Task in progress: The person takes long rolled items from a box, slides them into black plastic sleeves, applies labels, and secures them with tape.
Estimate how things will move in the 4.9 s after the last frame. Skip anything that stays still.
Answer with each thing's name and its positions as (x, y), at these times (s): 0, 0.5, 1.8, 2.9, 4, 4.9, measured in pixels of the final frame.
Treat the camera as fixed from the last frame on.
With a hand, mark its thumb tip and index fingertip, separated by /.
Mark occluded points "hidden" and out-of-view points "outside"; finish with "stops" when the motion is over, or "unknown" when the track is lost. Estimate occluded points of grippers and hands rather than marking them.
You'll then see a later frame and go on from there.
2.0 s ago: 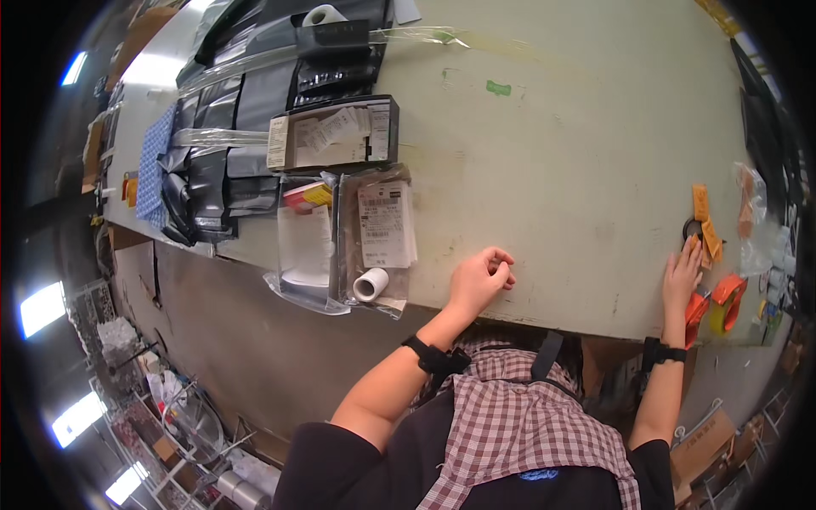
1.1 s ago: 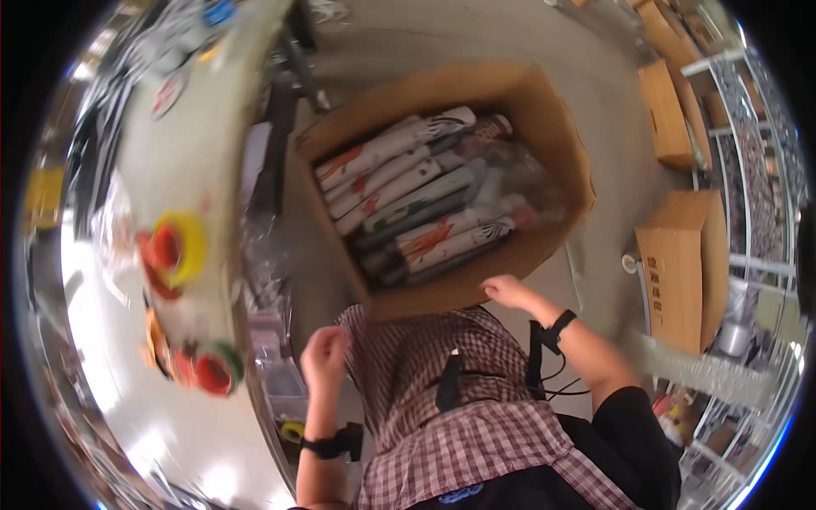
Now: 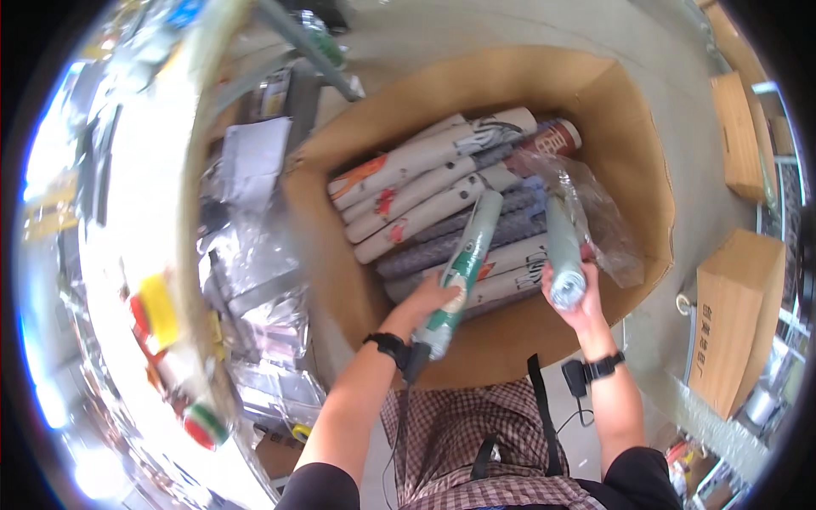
green and pale blue rolled mat: (462, 273) outside (211, 435) (219, 441) (251, 491) (283, 489)
green and pale blue rolled mat: (564, 249) (245, 444) (173, 421) stops
black plastic sleeve: hidden hidden (208, 495) (227, 469) (190, 451) (229, 450)
left hand: (463, 292)/(450, 274) outside/(246, 497) (227, 492)/(219, 489) (255, 471)/(252, 469) (217, 468)/(209, 468) (282, 482)/(285, 478)
right hand: (581, 257)/(552, 259) (350, 504)/(324, 463) (253, 460)/(212, 452) (245, 463)/(225, 432) outside/(254, 480) (265, 467)/(266, 457)

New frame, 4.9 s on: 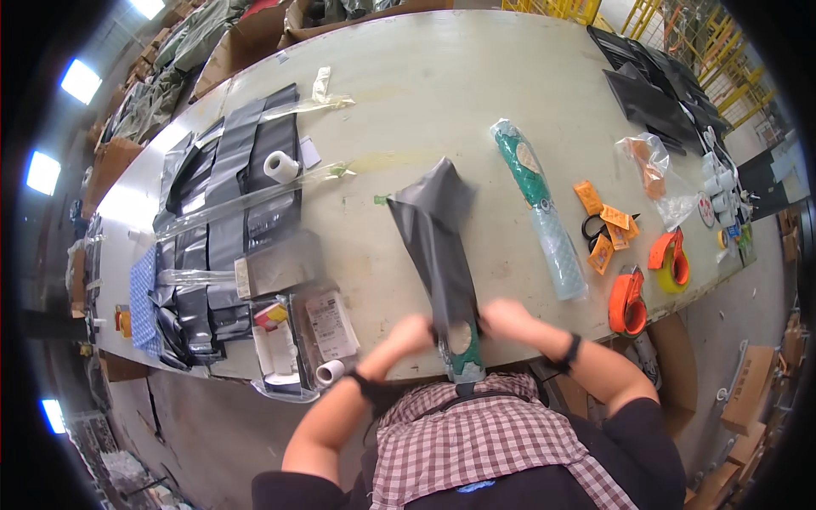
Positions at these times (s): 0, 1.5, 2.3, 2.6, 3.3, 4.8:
black plastic sleeve: (437, 245) (444, 218) (444, 218) (444, 218) (440, 213) (434, 217)
small orange packet: hidden (523, 311) (495, 322) (494, 330) (453, 319) hidden
small white card: hidden (290, 331) (289, 329) (282, 325) (451, 344) hidden
left hand: (431, 332)/(428, 330) (297, 330)/(282, 328) (298, 331)/(288, 329) (293, 329)/(289, 331) (434, 296)/(433, 289) (461, 312)/(458, 308)
right hand: (477, 318)/(487, 315) (536, 313)/(533, 302) (507, 321)/(504, 313) (505, 329)/(503, 318) (457, 322)/(453, 319) (470, 295)/(467, 299)

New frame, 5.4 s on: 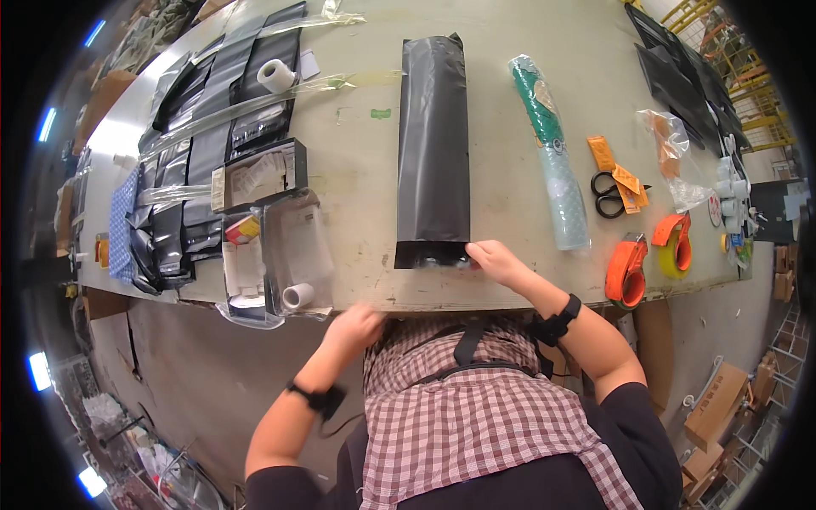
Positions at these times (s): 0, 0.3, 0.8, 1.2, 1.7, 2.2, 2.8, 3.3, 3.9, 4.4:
black plastic sleeve: (433, 150) (439, 152) (455, 126) (439, 129) (442, 158) (429, 146) stops
white shipping label: (306, 245) (306, 245) (306, 245) (306, 245) (306, 245) (306, 240) (397, 197) (398, 182) (402, 175) (384, 188)
left hand: (370, 331)/(372, 325) (370, 299)/(380, 283) (445, 195)/(446, 196) (411, 192)/(404, 193) (367, 222)/(354, 205) (313, 234)/(308, 242) (394, 251)/(396, 243) (400, 236)/(405, 238) (404, 228)/(409, 229) (409, 225)/(409, 228)
right hand: (468, 242)/(468, 258) (479, 241)/(474, 235) (520, 188)/(535, 190) (459, 188)/(471, 186) (479, 229)/(472, 194) (457, 228)/(448, 221) (421, 175)/(419, 176) (419, 163)/(419, 161) (422, 158)/(422, 153) (412, 224)/(412, 218)

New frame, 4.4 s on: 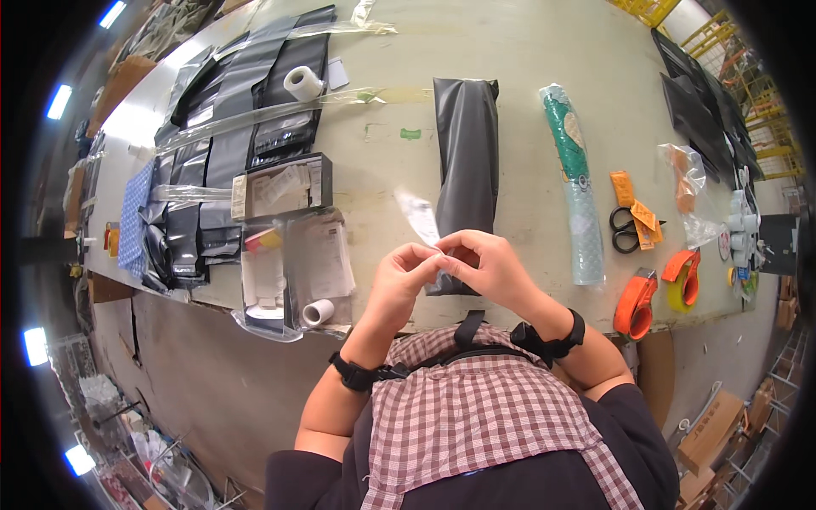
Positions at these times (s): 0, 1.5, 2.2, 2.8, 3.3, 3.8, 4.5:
black plastic sleeve: (467, 181) (449, 202) (466, 291) (447, 250) (409, 261) (420, 263) (457, 273)
white shipping label: (420, 217) hidden (469, 286) (450, 238) hidden hidden (459, 260)
orange tape dispenser with green tape: (635, 303) (636, 299) (528, 381) (491, 359) (440, 381) (464, 373) (640, 308)
left hand: (439, 253)/(439, 255) (458, 208)/(464, 157) (497, 343)/(496, 325) (417, 326)/(419, 326) (378, 331)/(418, 334) (411, 334)/(414, 331) (465, 356)/(457, 317)
right hand: (443, 254)/(443, 246) (625, 285)/(630, 296) (535, 404)/(543, 386) (500, 357)/(509, 353) (449, 376)/(464, 366) (473, 361)/(485, 361) (601, 311)/(624, 299)

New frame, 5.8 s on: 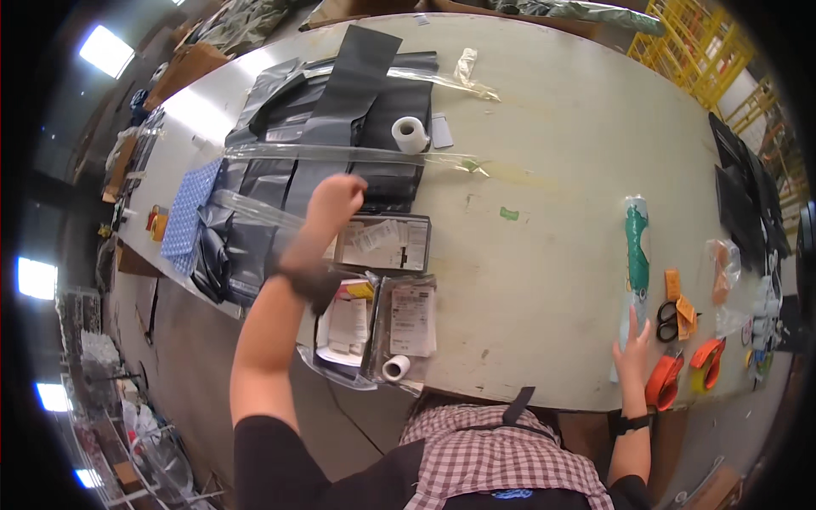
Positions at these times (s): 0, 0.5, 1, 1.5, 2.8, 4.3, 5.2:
green and pale blue rolled mat: (636, 283) (636, 283) (636, 283) (636, 283) (590, 397) hidden hidden
black plastic sleeve: (347, 108) (345, 119) (347, 98) (312, 310) (602, 247) (577, 267) (582, 275)
left hand: (366, 197)/(366, 194) (379, 165)/(383, 165) (342, 183)/(347, 181) (265, 394)/(261, 379) (564, 289)/(567, 281) (522, 341)/(516, 340) (358, 308)/(345, 305)
right hand: (619, 341)/(636, 304) (599, 372)/(622, 342) (519, 313)/(516, 291) (425, 151)/(421, 132) (574, 468)/(596, 433) (613, 330)/(611, 329) (655, 369)/(653, 379)

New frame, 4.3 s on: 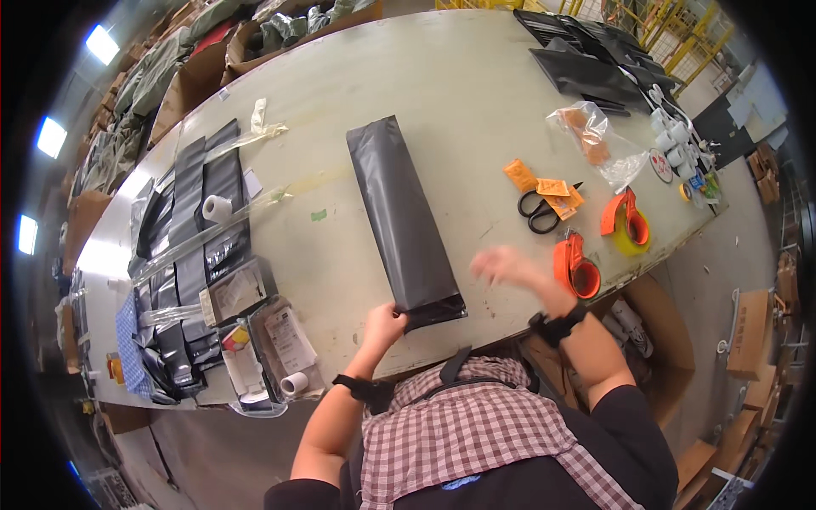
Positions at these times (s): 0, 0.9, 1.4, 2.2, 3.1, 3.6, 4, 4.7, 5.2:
black plastic sleeve: (404, 221) (413, 224) (413, 224) (409, 229) (403, 218) (405, 222) (413, 224) (409, 237) (419, 242)
small orange packet: hidden (544, 265) (509, 300) (474, 321) hidden hidden hidden hidden hidden
small white card: hidden (256, 352) (259, 350) (468, 333) hidden hidden hidden hidden hidden
left hand: (402, 312)/(400, 313) (263, 352)/(254, 356) (256, 353)/(249, 355) (424, 315)/(419, 300) (424, 301)/(416, 298) (417, 285)/(406, 250) (407, 288)/(396, 271) (456, 326)/(454, 321) (386, 395)/(390, 385)
right hand: (483, 253)/(484, 253) (549, 264)/(557, 274) (516, 296)/(514, 296) (474, 318)/(474, 317) (440, 300)/(437, 283) (446, 298)/(454, 296) (447, 302)/(452, 308) (462, 314)/(452, 324) (478, 301)/(465, 298)

